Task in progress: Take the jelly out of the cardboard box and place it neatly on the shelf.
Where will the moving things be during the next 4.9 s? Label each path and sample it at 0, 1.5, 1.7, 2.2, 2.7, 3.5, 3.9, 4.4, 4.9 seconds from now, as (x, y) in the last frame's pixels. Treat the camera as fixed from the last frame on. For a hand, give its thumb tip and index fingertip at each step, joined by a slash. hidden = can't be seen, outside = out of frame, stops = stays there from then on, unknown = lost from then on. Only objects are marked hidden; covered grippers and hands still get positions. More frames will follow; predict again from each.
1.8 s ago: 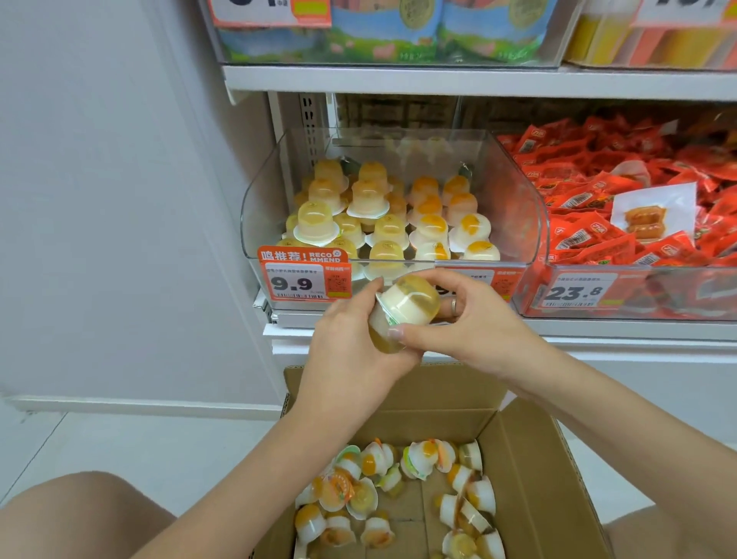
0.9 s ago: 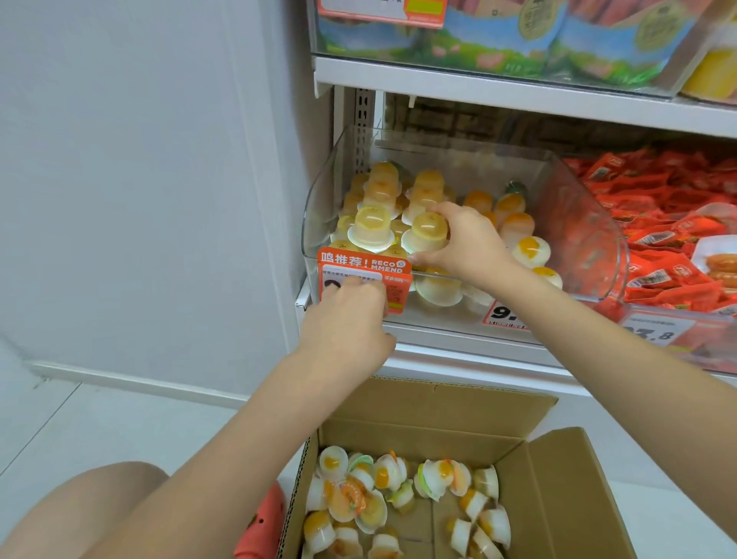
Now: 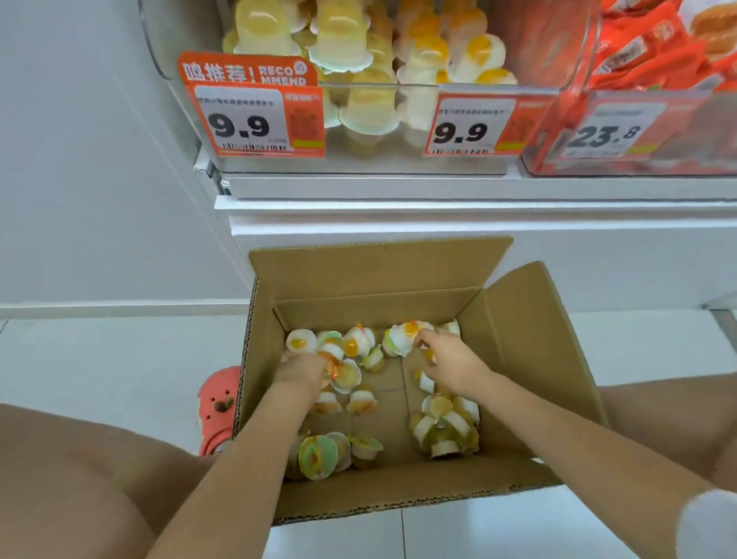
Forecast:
orange and white jelly cup: (421, 333) (409, 316) (398, 267) (449, 150) outside outside stops
orange and white jelly cup: hidden (347, 343) (358, 291) (403, 190) (449, 11) hidden hidden hidden hidden
orange and white jelly cup: hidden (403, 367) (403, 367) (403, 367) (403, 367) (403, 367) (403, 367) (403, 367) (401, 337)
left hand: (309, 381)/(314, 375) (350, 326)/(367, 327) (362, 271)/(381, 275) (426, 128)/(452, 160) (394, 121)/(377, 140) (315, 185)/(327, 128) (312, 224)/(330, 182) (361, 379)/(375, 361) (390, 369)/(404, 354)
right hand: (426, 362)/(415, 344) (400, 322)/(397, 310) (399, 246)/(384, 255) (442, 213)/(410, 127) (449, 30)/outside (396, 22)/outside outside (492, 347)/(464, 344) (435, 360)/(437, 353)

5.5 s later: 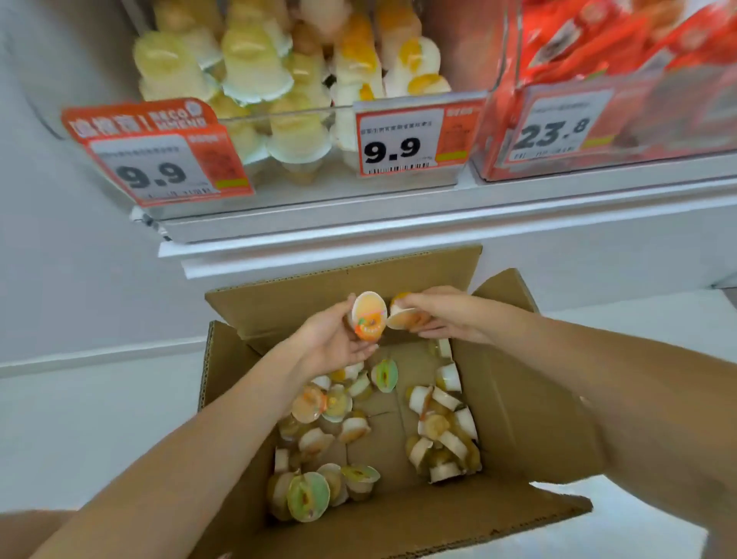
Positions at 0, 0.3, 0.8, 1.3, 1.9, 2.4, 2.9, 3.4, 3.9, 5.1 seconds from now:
orange and white jelly cup: (404, 312) (432, 237) (374, 223) (376, 231) outside (327, 26) stops
orange and white jelly cup: (368, 316) (349, 265) (336, 265) (326, 266) hidden hidden hidden hidden hidden hidden
left hand: (359, 295)/(375, 311) (334, 232)/(373, 263) (343, 218)/(381, 219) (341, 219)/(381, 224) (241, 193)/(241, 157) (248, 199)/(244, 168) (259, 216)/(261, 188) (350, 406)/(367, 392) (413, 398)/(420, 376) (322, 446)/(304, 415)
right hand: (392, 302)/(398, 311) (424, 221)/(407, 227) (372, 263)/(373, 191) (334, 286)/(326, 200) (303, 39)/outside (323, 76)/(315, 11) (354, 13)/outside (460, 371)/(440, 366) (443, 401)/(425, 383) (351, 369)/(330, 345)

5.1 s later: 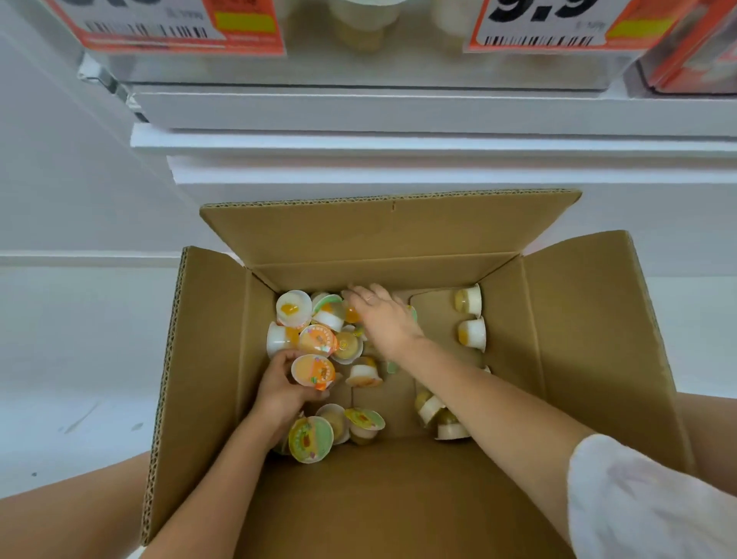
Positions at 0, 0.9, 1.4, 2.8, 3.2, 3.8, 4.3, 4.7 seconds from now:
orange and white jelly cup: (354, 311) (392, 242) outside outside outside outside stops
orange and white jelly cup: (312, 371) (348, 266) outside hidden hidden hidden hidden hidden
orange and white jelly cup: hidden (313, 352) (313, 352) (313, 352) (313, 352) (313, 352) (320, 346) (325, 343)
left hand: (331, 394)/(313, 358) (368, 315)/(354, 232) unknown
right hand: (369, 314)/(348, 284) (396, 225)/(376, 207) unknown

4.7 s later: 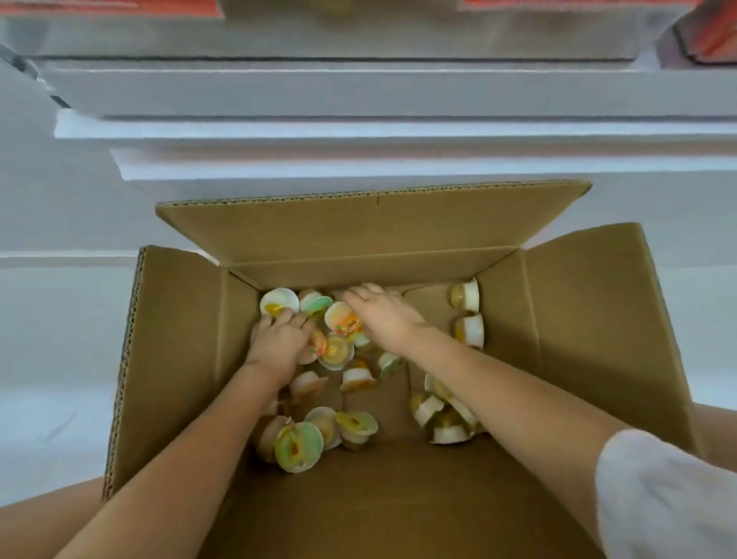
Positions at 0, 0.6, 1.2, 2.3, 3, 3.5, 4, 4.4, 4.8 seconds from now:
orange and white jelly cup: (343, 317) (366, 293) hidden hidden hidden hidden outside outside outside
orange and white jelly cup: (313, 345) (322, 303) (408, 265) (451, 199) hidden hidden hidden hidden hidden
left hand: (297, 340)/(314, 313) (340, 331)/(329, 293) unknown
right hand: (372, 311)/(340, 282) (357, 301)/(365, 275) unknown

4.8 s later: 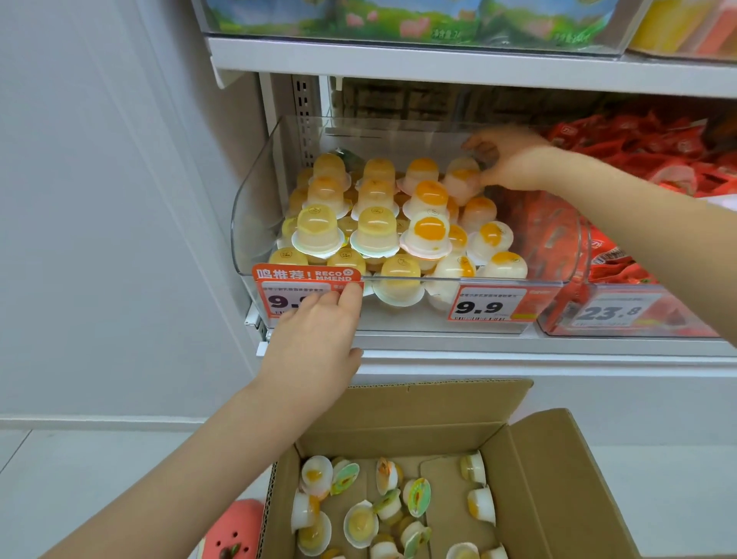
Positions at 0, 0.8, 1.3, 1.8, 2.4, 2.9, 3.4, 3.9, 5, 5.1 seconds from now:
orange and white jelly cup: (387, 475) (387, 475) (385, 474) (417, 457) (506, 394) (531, 388) (558, 253) (474, 188) (471, 203) (471, 203)
orange and white jelly cup: outside outside (392, 557) (380, 493) (507, 455) (522, 436) (537, 273) hidden hidden hidden
left hand: (362, 329)/(356, 293) (346, 523)/(360, 510) outside/(395, 540) (381, 483)/(385, 498) (488, 395)/(500, 379) (514, 376)/(541, 380) (510, 347)/(469, 327) (416, 322)/(401, 316) (356, 466)/(366, 461) (326, 477)/(335, 468)
right hand: (470, 184)/(465, 149) (461, 507)/(444, 495) (384, 492)/(388, 466) (397, 484)/(417, 447) (473, 457)/(469, 376) (502, 435)/(477, 352) (511, 290)/(520, 230) (472, 228)/(467, 190) (467, 446)/(447, 430) (459, 474)/(436, 457)

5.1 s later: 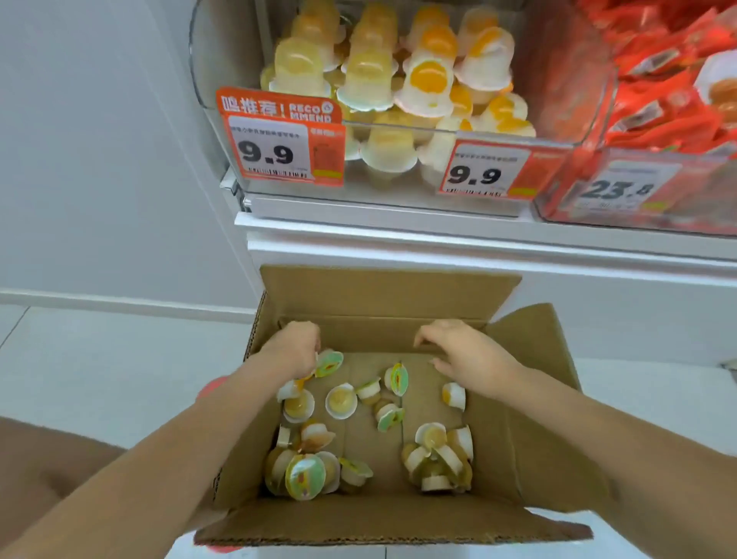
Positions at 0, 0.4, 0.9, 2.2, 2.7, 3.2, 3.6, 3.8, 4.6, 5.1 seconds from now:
orange and white jelly cup: (302, 358) (302, 358) (305, 356) (449, 238) (468, 239) (502, 80) (489, 106) (481, 112) (494, 99) hidden
orange and white jelly cup: (289, 388) hidden hidden (431, 245) (444, 247) hidden hidden hidden hidden hidden
left hand: (307, 353)/(318, 348) (294, 395)/(306, 370) (315, 394)/(306, 369) (461, 247)/(452, 233) (481, 194)/(473, 246) (387, 229)/(326, 170) (397, 248)/(343, 188) (398, 246)/(348, 188) (323, 465)/(325, 444) (296, 476)/(328, 447)
right hand: (434, 355)/(414, 341) (370, 378)/(352, 357) (308, 364)/(300, 339) (432, 264)/(427, 190) (435, 288)/(436, 194) (479, 102)/(505, 36) (479, 134)/(483, 71) (477, 140)/(471, 80) (430, 399)/(408, 367) (379, 395)/(376, 368)

